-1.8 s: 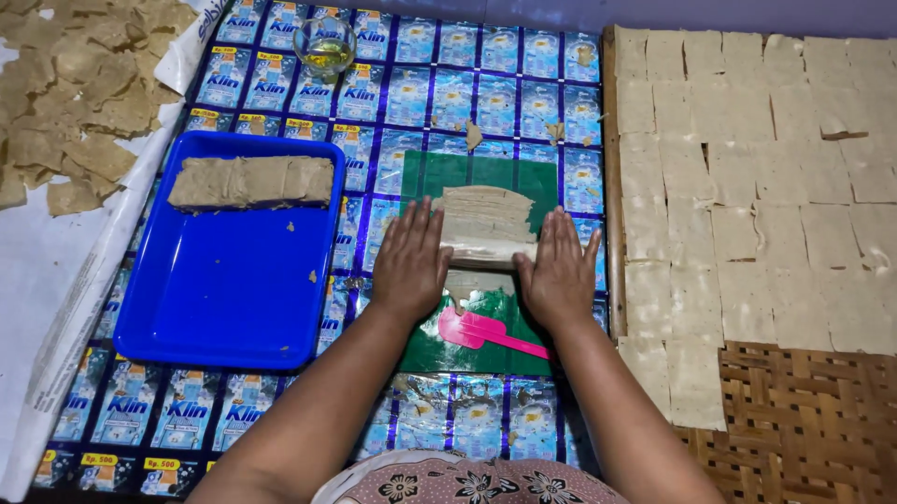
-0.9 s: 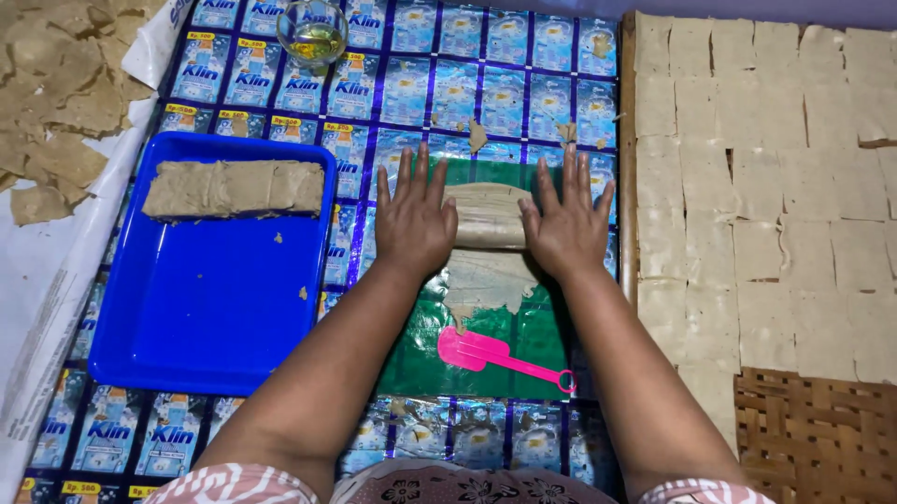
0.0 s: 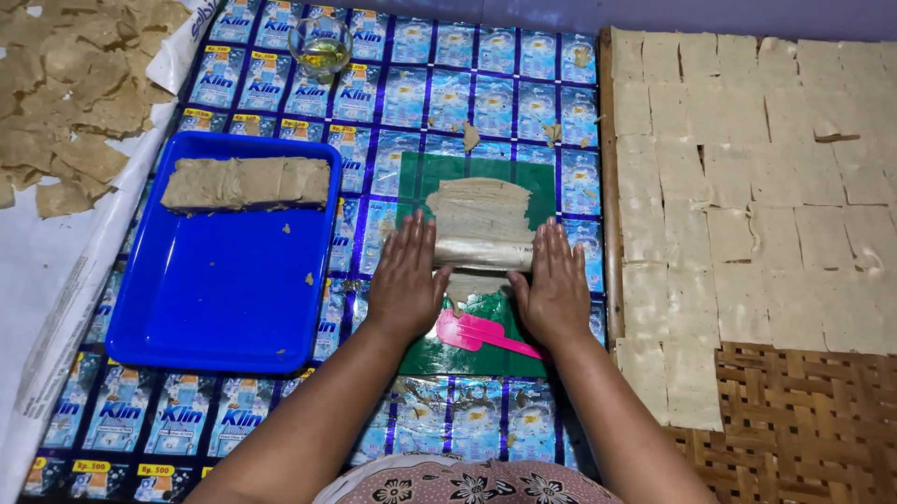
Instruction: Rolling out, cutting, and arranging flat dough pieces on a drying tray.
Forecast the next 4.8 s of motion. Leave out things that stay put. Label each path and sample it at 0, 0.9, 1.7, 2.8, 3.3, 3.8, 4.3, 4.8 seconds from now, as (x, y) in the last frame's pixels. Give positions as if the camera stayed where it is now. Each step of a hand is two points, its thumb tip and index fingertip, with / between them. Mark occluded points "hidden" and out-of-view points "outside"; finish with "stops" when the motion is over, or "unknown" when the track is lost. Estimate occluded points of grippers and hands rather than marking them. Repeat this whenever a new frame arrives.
pale pipe rolling pin: (482, 253) (485, 234) (385, 239) (395, 234) stops
pink plastic spatula: (488, 335) (488, 335) (489, 386) (515, 327) (516, 287) (515, 243) (513, 276) (470, 334)
left hand: (448, 267)/(428, 221) (455, 241)/(446, 197) (388, 305)/(361, 270) (398, 301)/(372, 266) stops
right hand: (513, 272)/(545, 226) (512, 248)/(529, 202) (498, 407)/(502, 391) (512, 332)/(526, 327) (515, 290)/(527, 288) (514, 247)/(525, 249) (511, 284)/(523, 284) (467, 344)/(482, 336)

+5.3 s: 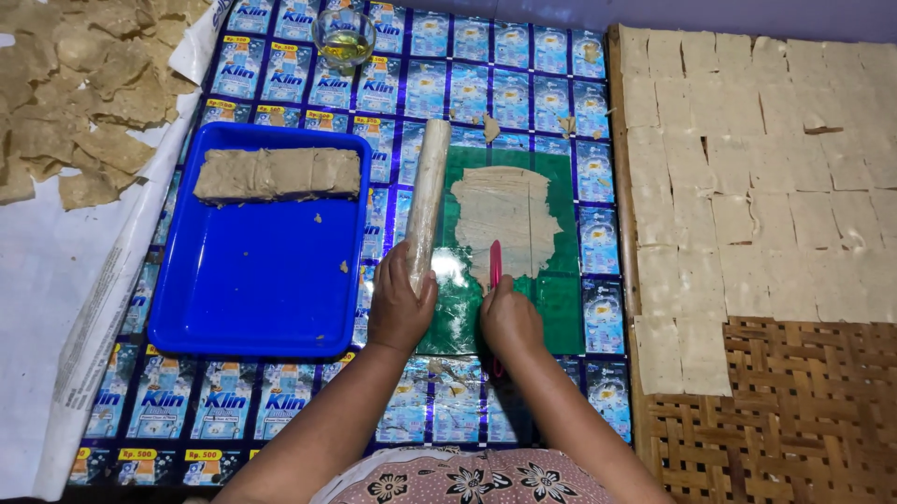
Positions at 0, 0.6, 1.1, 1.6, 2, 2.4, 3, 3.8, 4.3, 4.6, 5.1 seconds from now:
pink plastic spatula: (496, 281) (497, 229) (589, 205) (599, 200) (567, 193) (558, 194) (606, 263) (545, 274) (552, 317) (499, 309) (581, 328)
left hand: (431, 275)/(403, 241) (432, 273)/(405, 238) (433, 274)/(406, 238) (434, 275)/(407, 239) (434, 274)/(407, 239) (434, 273)/(407, 239) (433, 274)/(408, 240) (431, 274)/(406, 240) (430, 276)/(404, 243) (436, 282)/(409, 246) (463, 310)/(464, 290)
right hand: (493, 290)/(504, 290) (494, 234)/(504, 235) (586, 211)/(583, 203) (591, 203)/(590, 201) (556, 197)/(557, 196) (541, 202)/(548, 198) (596, 267)/(595, 264) (533, 277)/(534, 271) (546, 306)/(547, 325) (498, 323)/(499, 315) (575, 331)/(563, 308)

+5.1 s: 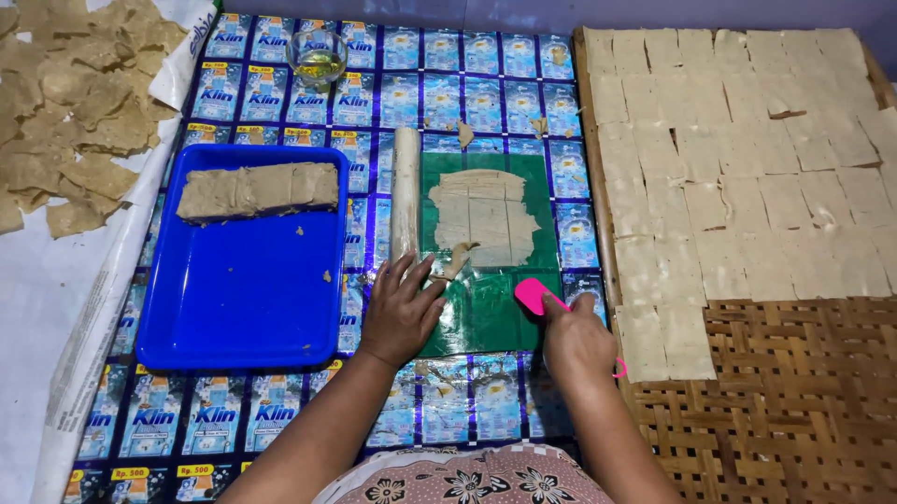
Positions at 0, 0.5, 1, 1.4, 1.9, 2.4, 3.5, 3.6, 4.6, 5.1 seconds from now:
pale pipe rolling pin: (405, 210) (408, 206) (408, 206) (408, 203) (381, 191) (368, 203) stops
pink plastic spatula: (561, 314) (562, 211) (558, 212) (545, 198) (546, 205) (527, 222) (529, 224) (529, 222) (575, 280) (575, 274)
cut rectangular dough piece: (489, 231) (489, 231) (489, 231) (489, 231) (489, 231) (489, 233) (484, 231) (485, 232) (484, 303) (560, 341)
left hand: (444, 302)/(444, 282) (442, 300)/(443, 284) (437, 291)/(441, 273) (439, 278)/(456, 251) (431, 254)/(430, 237) (460, 227)/(467, 220) (437, 212)/(460, 221) (436, 214)/(458, 224) (476, 265)/(479, 292) (546, 276)/(535, 304)
right hand: (555, 317)/(543, 296) (559, 212)/(548, 208) (555, 211)/(562, 210) (538, 199)/(543, 198) (537, 198)/(546, 204) (517, 215)/(525, 217) (517, 223)/(520, 223) (517, 223)/(520, 223) (568, 295)/(562, 283) (635, 343)/(585, 337)

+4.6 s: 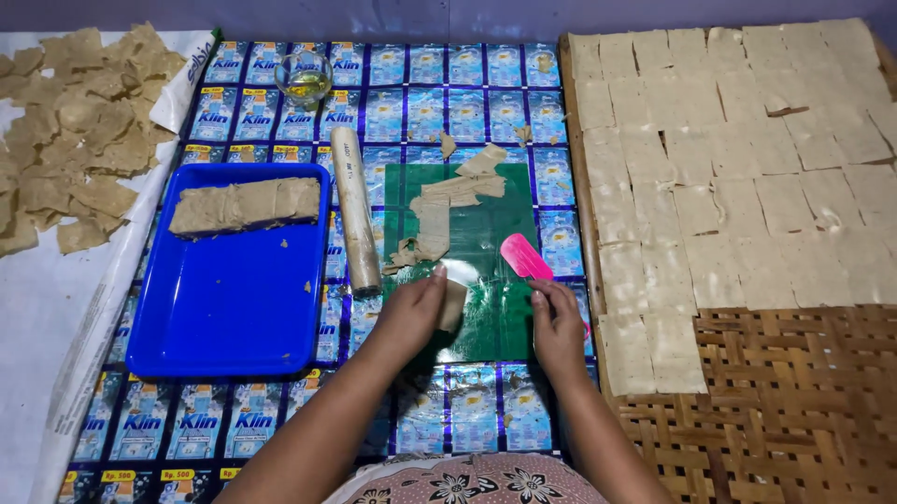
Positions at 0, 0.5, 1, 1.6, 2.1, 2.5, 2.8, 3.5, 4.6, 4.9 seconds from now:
pink plastic spatula: (541, 279) (535, 273) (535, 273) (535, 273) (535, 273) (535, 273) (535, 273) (526, 281) (479, 225) (533, 220)
cut rectangular dough piece: (450, 304) (532, 344) (654, 318) (715, 333) (717, 333) (717, 333) (713, 340) stops
left hand: (437, 266)/(446, 293) (510, 276)/(506, 304) (495, 305)/(504, 302) (501, 308)/(510, 307) (501, 307)/(510, 307) (501, 307)/(509, 310) (499, 309)/(508, 311) (388, 305)/(377, 274) (381, 303)/(355, 263) (383, 302)/(357, 261)
right hand: (537, 295)/(532, 283) (601, 342)/(552, 336) (703, 310)/(670, 304) (759, 340)/(740, 330) (754, 341)/(739, 331) (751, 343)/(735, 335) (744, 353)/(757, 348) (528, 316)/(525, 288) (485, 228)/(487, 227) (537, 219)/(540, 218)

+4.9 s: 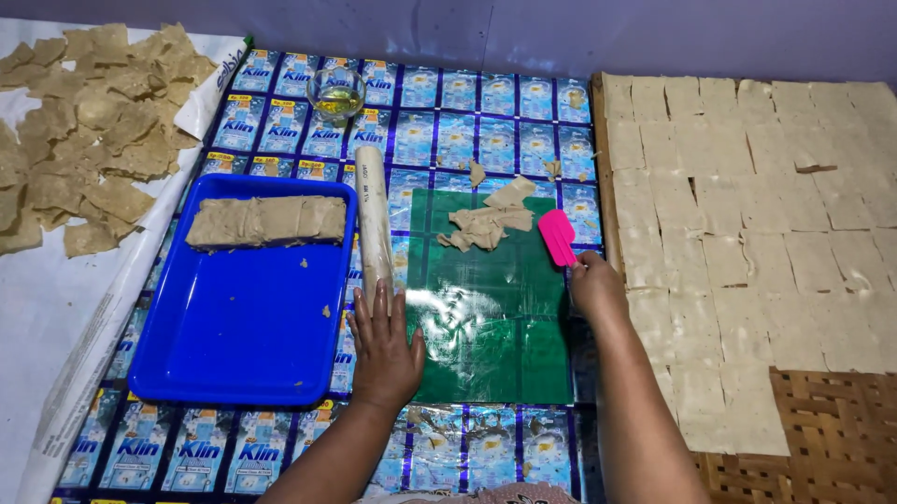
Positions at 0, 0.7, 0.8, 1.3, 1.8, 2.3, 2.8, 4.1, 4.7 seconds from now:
pale pipe rolling pin: (374, 234) (374, 234) (374, 234) (374, 234) (374, 234) (374, 234) (374, 234) (374, 234) (389, 215)
pink plastic spatula: (570, 262) (516, 225) (519, 236) (518, 256) (510, 255) (485, 258) (546, 274) (526, 225) (560, 246)
left hand: (419, 334)/(397, 291) (421, 331)/(398, 288) (420, 330)/(398, 287) (417, 326)/(396, 285) (417, 313)/(408, 275) (461, 241)/(464, 209) (498, 251)/(511, 229) (492, 227)/(493, 209) (404, 249)/(368, 200)
right hand: (574, 261)/(575, 259) (538, 233)/(519, 224) (543, 246)/(520, 235) (516, 270)/(527, 262) (508, 271)/(519, 266) (488, 278)/(495, 274) (538, 291)/(531, 293) (505, 244)/(519, 236) (570, 275)/(578, 251)

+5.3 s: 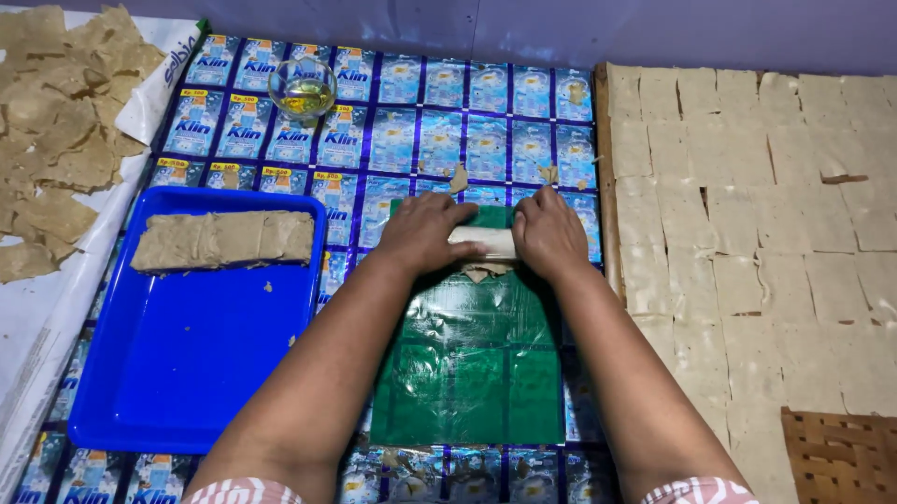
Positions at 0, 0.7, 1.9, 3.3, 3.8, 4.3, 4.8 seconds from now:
pale pipe rolling pin: (484, 242) (486, 243) (483, 256) (485, 262) (478, 300) (480, 308) (484, 286)
left hand: (476, 250)/(471, 213) (458, 202)/(450, 166) (455, 216)/(450, 192) (452, 230)/(449, 199) (445, 288)/(443, 252) (447, 294)/(445, 255) (459, 257)/(447, 226)
right hand: (520, 213)/(522, 209) (509, 200)/(522, 163) (510, 219)/(532, 190) (516, 235)/(534, 205) (509, 290)/(535, 249) (510, 303)/(541, 261) (515, 258)/(530, 222)

